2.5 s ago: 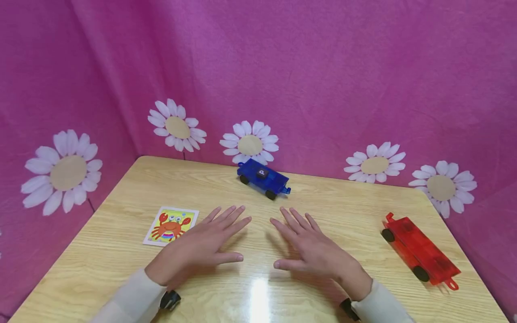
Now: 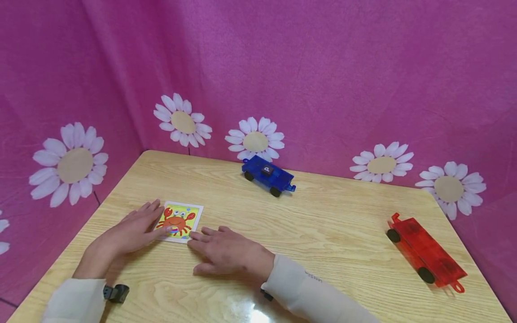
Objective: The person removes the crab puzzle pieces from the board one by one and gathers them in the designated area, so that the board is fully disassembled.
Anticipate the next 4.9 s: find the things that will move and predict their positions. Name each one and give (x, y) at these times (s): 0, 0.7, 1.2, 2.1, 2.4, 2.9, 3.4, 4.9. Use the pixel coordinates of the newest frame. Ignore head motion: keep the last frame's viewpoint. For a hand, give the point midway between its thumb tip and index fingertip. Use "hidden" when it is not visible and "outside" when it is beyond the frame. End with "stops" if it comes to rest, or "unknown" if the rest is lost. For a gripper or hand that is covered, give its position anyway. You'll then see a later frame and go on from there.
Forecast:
white crab puzzle board: (178, 222) (190, 223) (218, 226) (253, 230) stops
yellow puzzle piece with red claw: (169, 211) (180, 212) (207, 215) (243, 218) stops
yellow puzzle piece with crab eyes: (180, 212) (192, 213) (219, 215) (254, 219) stops
yellow puzzle piece with claw and bubble: (191, 214) (204, 214) (231, 217) (266, 222) stops
right hand: (196, 252) (210, 252) (238, 255) unknown

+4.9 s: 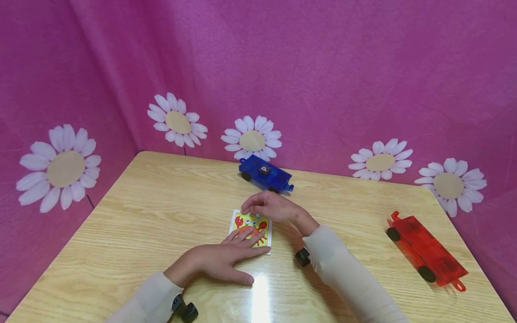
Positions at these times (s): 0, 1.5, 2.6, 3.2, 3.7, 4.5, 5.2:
yellow puzzle piece with red claw: (240, 220) (240, 220) (240, 220) (240, 219) (240, 218) (240, 216) (269, 215)
right hand: (250, 207) (248, 210) (244, 208) (244, 208) (244, 209) (244, 205) (271, 203)

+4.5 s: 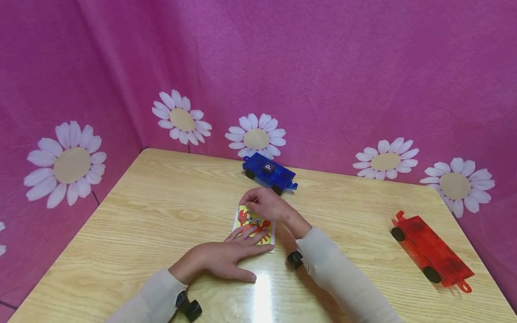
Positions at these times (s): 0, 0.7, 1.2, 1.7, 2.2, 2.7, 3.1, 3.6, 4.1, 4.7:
yellow puzzle piece with red claw: (244, 214) (272, 213) (297, 219) (297, 222) stops
right hand: (248, 203) (275, 202) (298, 209) (299, 212) (298, 211) (291, 208) (276, 207) (260, 208) stops

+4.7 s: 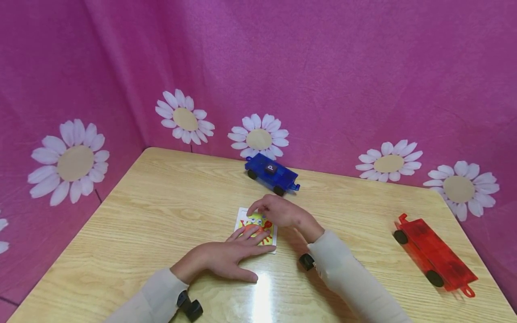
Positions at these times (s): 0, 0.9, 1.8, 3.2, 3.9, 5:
yellow puzzle piece with crab eyes: (256, 218) (256, 218) (256, 217) (265, 216) (299, 221) (328, 227)
right hand: (260, 212) (262, 212) (258, 208) (268, 206) (300, 212) (326, 218)

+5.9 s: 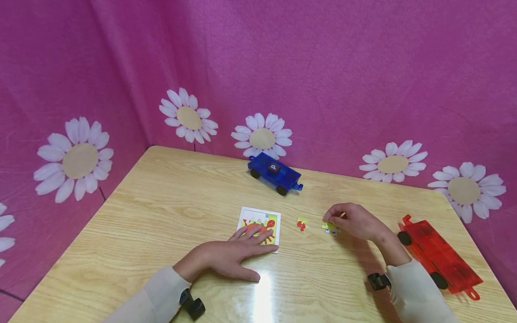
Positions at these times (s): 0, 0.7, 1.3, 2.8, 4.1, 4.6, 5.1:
yellow puzzle piece with claw and bubble: (271, 222) (271, 222) (271, 222) (272, 222) (272, 218) (288, 219) (314, 220)
right hand: (327, 217) (303, 213) (274, 214) (273, 214) (275, 207) (290, 209) (314, 210)

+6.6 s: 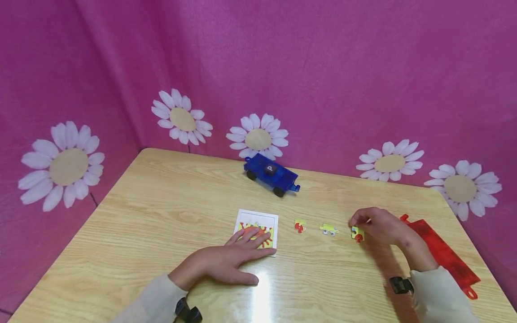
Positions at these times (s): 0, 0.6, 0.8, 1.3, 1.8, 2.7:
right hand: (353, 224) (351, 223) (347, 222) (320, 214) (279, 215) (255, 220)

